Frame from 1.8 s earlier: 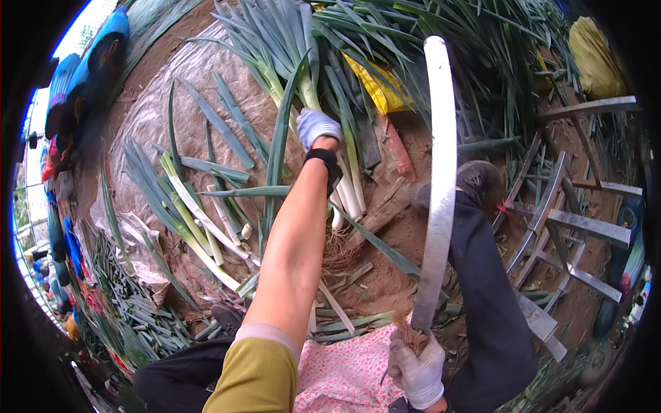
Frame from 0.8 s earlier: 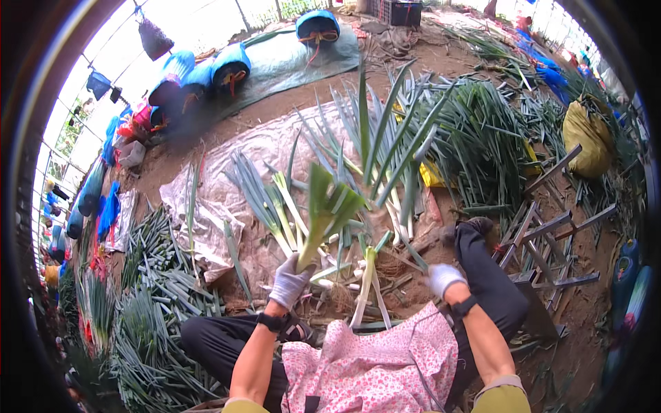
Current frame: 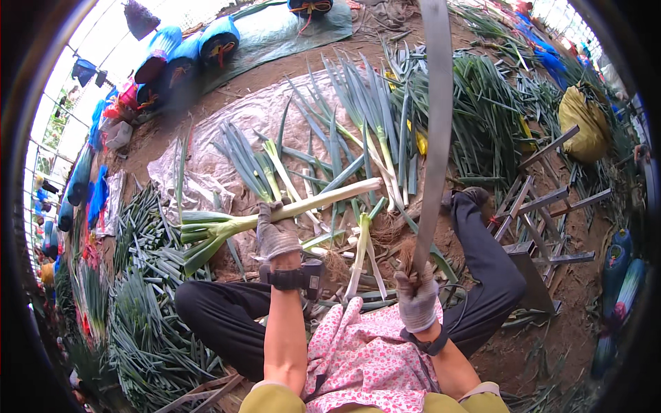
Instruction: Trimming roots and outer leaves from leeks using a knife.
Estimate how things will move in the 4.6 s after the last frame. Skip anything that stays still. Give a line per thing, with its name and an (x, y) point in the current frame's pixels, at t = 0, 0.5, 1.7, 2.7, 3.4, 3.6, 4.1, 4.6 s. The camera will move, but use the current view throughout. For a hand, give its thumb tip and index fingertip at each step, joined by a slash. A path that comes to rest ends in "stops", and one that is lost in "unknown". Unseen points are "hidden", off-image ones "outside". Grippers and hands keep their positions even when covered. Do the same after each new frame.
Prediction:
long-bladed knife: (436, 155) (447, 171) (454, 172) (400, 208) (381, 231) (421, 186) (443, 174) (454, 167)
thick leek with fanned leaves: (274, 214) (262, 197) (323, 178) hidden hidden hidden hidden hidden
thick straight leek: (385, 150) (385, 150) (387, 153) (278, 197) (280, 206) (270, 206) (308, 182) (308, 182)
left hand: (261, 202)/(267, 204) (263, 191)/(252, 190) (394, 156)/(390, 153) (290, 195)/(280, 193) (257, 196)/(258, 202) (262, 190)/(258, 194) (379, 155)/(375, 158) (379, 185)/(379, 185)
right hand: (391, 270)/(399, 265) (436, 229)/(437, 232) (447, 223)/(448, 231) (419, 255)/(431, 253) (396, 271)/(406, 270) (424, 249)/(429, 248) (441, 227)/(444, 231) (443, 226)/(445, 224)

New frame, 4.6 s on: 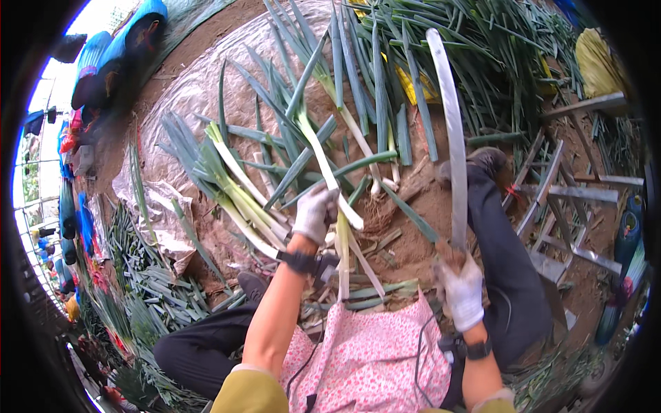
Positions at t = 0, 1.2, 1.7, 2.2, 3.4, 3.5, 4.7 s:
long-bladed knife: (456, 150) (306, 319) (256, 274) hidden (292, 311) (307, 311) (325, 254)
slender leek: (311, 137) (310, 336) (296, 325) (234, 296) (169, 305) (163, 307) (280, 252)
left hand: (333, 190)/(334, 186) (298, 387)/(304, 383) (300, 374)/(266, 326) (237, 313)/(229, 293) (124, 331)/(134, 334) (122, 331)/(132, 334) (273, 263)/(268, 252)
right hand: (438, 263)/(442, 252) (297, 365)/(302, 348) (294, 369)/(296, 342) outside (339, 356)/(349, 342) (346, 348)/(358, 334) (367, 292)/(372, 277)

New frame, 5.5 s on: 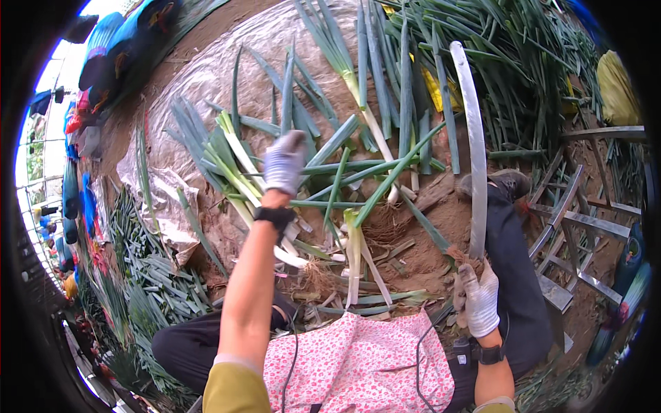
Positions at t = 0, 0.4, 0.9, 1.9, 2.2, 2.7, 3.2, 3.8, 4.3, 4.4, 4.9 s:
long-bladed knife: (477, 160) (490, 164) (490, 169) (352, 235) (308, 300) (118, 372) (177, 284) (249, 305) (141, 285) (185, 359) (222, 280)
long leek with roots: (360, 101) (356, 104) (318, 168) (188, 319) (161, 361) (117, 371) (110, 346) (109, 341) (96, 331) (103, 323) (134, 315)
left hand: (301, 142)/(302, 136) (369, 120)/(351, 112) (313, 156)/(328, 150) (167, 298)/(184, 279) (113, 315)/(125, 303) (92, 331)/(100, 337) (95, 339)/(101, 337) (95, 333)/(102, 333) (94, 319)/(103, 325) (103, 316)/(110, 315) (145, 313)/(141, 300)
right hand: (460, 264)/(465, 255) (469, 272)/(470, 265) (467, 279)/(468, 268) (359, 346)/(367, 314) (339, 385)/(337, 355) outside/(186, 388) (271, 361)/(268, 354) (279, 353)/(284, 342) (272, 382)/(258, 379) (253, 403)/(232, 403) (295, 346)/(308, 331)

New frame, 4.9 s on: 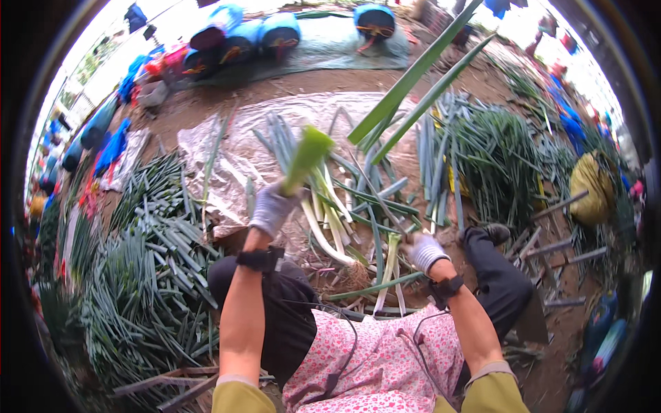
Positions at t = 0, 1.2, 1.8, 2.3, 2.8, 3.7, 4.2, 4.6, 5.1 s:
long-bladed knife: (377, 196) hidden (462, 130) (418, 162) (353, 190) (374, 138) (240, 115) (360, 186) (288, 83)
long leek with roots: (289, 188) (315, 183) hidden hidden hidden hidden hidden hidden hidden
leek with broad leaves and yellowish stalk: hidden (434, 198) (433, 179) (355, 202) (238, 201) (243, 183) (281, 192) (261, 187) (300, 209)
left hand: (305, 191)/(298, 186) (324, 175)/(313, 171) (356, 180)/(345, 170) (356, 179)/(362, 185) (213, 173)/(226, 179) (246, 166)/(251, 169) (298, 192)/(294, 179) (277, 171)/(279, 164) (316, 187)/(317, 178)
right hand: (403, 246)/(409, 241) (425, 211)/(430, 209) (435, 199)/(434, 188) (379, 292)/(372, 264) (357, 275)/(362, 269) (382, 244)/(385, 232) (364, 196)/(364, 179) (392, 235)/(391, 236) (309, 200)/(311, 198)

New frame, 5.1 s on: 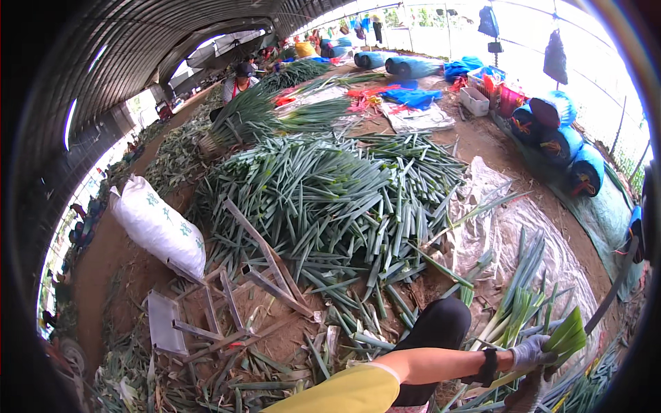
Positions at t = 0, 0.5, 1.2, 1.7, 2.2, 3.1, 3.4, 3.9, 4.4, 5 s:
long-bladed knife: (615, 287) (614, 312) (563, 375) (591, 350) (591, 344) (569, 393) (568, 403) outside (569, 411) (564, 395)
leek with broad leaves and yellowish stalk: (537, 358) (530, 364) (550, 355) (536, 376) (530, 379) (546, 371) (549, 382) (550, 383) (549, 379) (532, 372)
left hand: (557, 361)/(561, 355) (553, 365)/(560, 356) (567, 340)/(561, 348) (556, 368)/(554, 367) (554, 364)/(552, 363) (571, 344)/(566, 353) (553, 393)/(553, 386) (555, 380)/(549, 384) (558, 371)/(554, 383) (502, 408)/(498, 408)
right hand: (545, 360)/(545, 359) (532, 362)/(533, 360) (512, 411)/(518, 410) (532, 381)/(545, 378) (532, 380)/(543, 376) outside/(507, 410) outside outside outside/(513, 411) outside

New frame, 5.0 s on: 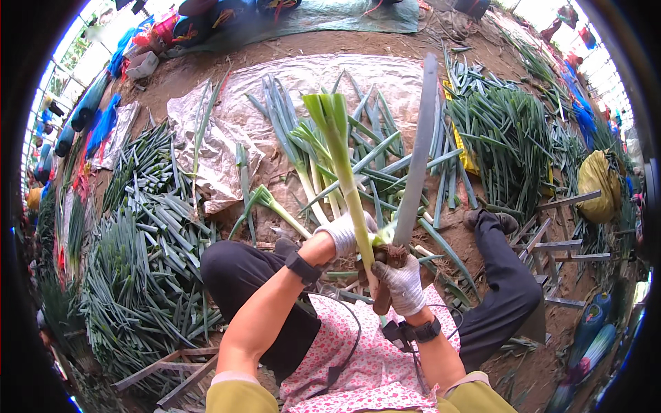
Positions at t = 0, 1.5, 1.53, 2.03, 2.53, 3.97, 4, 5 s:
long-bladed knife: (419, 160) (456, 165) (456, 168) (440, 192) (501, 108) (546, 206) (546, 208) (381, 211)
leek with broad leaves and yellowish stalk: (349, 191) (399, 193) (412, 191) (381, 186) (402, 213) (447, 216) (447, 216) (301, 172)
left hand: (378, 241)/(376, 242) (403, 234)/(403, 221) (404, 239)/(405, 226) (380, 199)/(384, 204) (389, 183)/(420, 222) (372, 190)/(379, 185) (368, 189)/(375, 186) (313, 164)/(312, 163)
right hand: (375, 266)/(377, 253) (412, 236)/(408, 233) (416, 233)/(411, 230) (394, 252)/(400, 249) (430, 168)/(429, 166) (488, 194)/(484, 193) (491, 195)/(486, 195) (398, 255)/(402, 258)

